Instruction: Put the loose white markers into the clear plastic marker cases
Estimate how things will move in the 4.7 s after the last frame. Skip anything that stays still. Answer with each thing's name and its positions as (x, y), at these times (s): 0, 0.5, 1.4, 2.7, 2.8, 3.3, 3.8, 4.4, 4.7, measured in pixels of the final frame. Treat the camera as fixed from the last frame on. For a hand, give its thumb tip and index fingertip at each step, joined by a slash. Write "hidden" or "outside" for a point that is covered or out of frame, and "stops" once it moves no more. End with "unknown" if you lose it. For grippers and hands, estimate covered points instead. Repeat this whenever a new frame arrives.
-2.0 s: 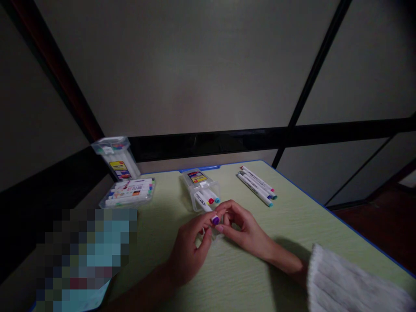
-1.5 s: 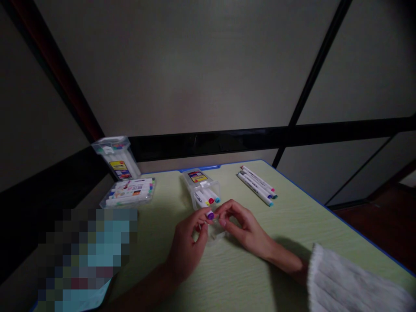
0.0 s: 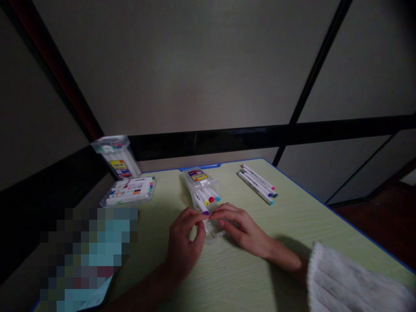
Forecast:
left hand: (201, 222)/(212, 222) (200, 218)/(209, 216) (198, 217)/(205, 210) (200, 220)/(210, 217) (203, 222)/(212, 223) (208, 231)/(219, 235) stops
right hand: (218, 222)/(207, 223) (216, 222)/(209, 226) (222, 213)/(215, 214) (230, 207)/(224, 209) (234, 204)/(229, 207) (255, 187)/(249, 185) (257, 187)/(257, 185) (255, 189)/(258, 186) (254, 189)/(258, 187)

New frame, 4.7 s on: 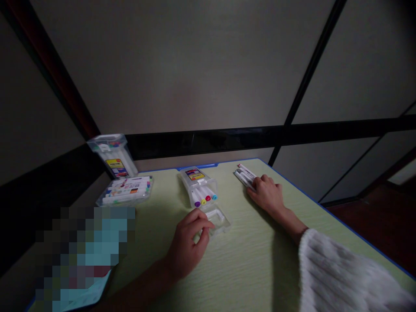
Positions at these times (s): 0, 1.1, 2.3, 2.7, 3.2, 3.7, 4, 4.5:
white marker with turquoise cap: (248, 184) (239, 171) (218, 202) (221, 202) (222, 197) stops
left hand: (206, 227)/(216, 232) (206, 225)/(215, 230) (201, 214)/(201, 210) (200, 212)/(200, 218) (201, 211)/(199, 224) stops
right hand: (250, 188)/(254, 186) (244, 181)/(245, 181) (231, 202)/(229, 201) (230, 202)/(234, 196) (239, 183)/(239, 187) (240, 182)/(240, 190) stops

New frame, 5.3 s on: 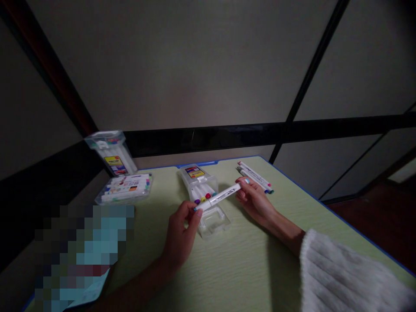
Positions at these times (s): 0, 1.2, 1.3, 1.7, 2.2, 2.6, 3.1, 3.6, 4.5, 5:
left hand: (200, 210)/(199, 217) (199, 210)/(197, 207) (199, 210)/(197, 206) (198, 208)/(199, 206) (197, 207)/(201, 207) (198, 208)/(201, 207) (199, 209)/(200, 204) (197, 209)/(201, 202) (197, 209)/(202, 199) (199, 210)/(200, 197)

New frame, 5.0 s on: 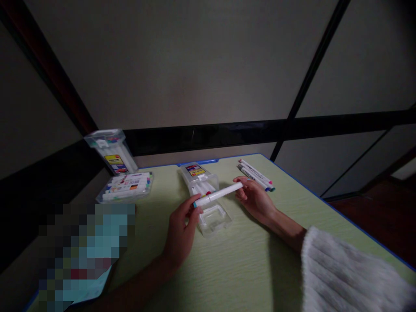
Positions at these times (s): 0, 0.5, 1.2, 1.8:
left hand: (199, 208)/(200, 196) (201, 208)/(203, 198) (199, 206)/(204, 204) (199, 208)/(203, 203)

